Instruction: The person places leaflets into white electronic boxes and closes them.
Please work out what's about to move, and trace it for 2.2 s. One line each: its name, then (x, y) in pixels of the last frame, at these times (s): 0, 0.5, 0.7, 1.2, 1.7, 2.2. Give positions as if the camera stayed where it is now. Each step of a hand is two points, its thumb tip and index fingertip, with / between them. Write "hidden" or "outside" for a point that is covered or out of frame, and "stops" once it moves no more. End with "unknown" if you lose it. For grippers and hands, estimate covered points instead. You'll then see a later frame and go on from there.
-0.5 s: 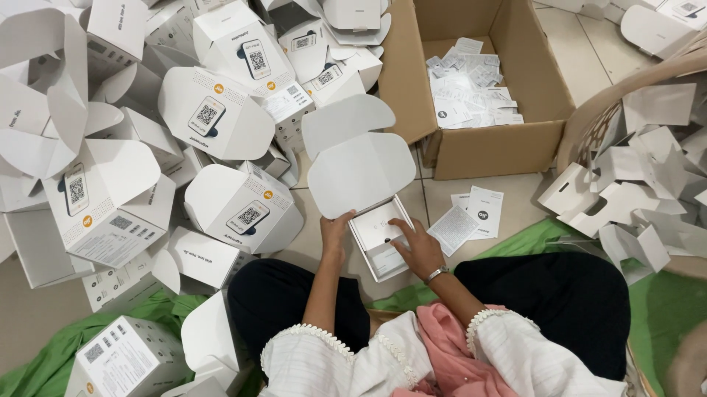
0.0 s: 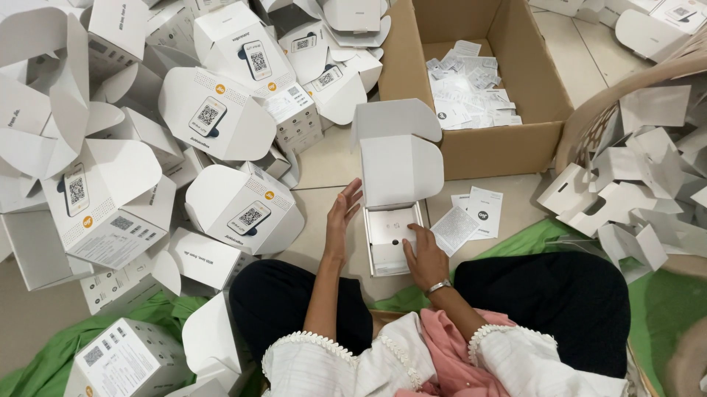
left hand: (342, 194)/(357, 180) (324, 196)/(343, 195) (320, 197)/(345, 193) (350, 196)/(366, 188) (340, 197)/(359, 189) (346, 196)/(369, 187)
right hand: (406, 242)/(412, 226) (395, 258)/(405, 237) (395, 259)/(405, 238) (402, 250)/(405, 244) (440, 229)/(451, 219) (429, 225)/(436, 219)

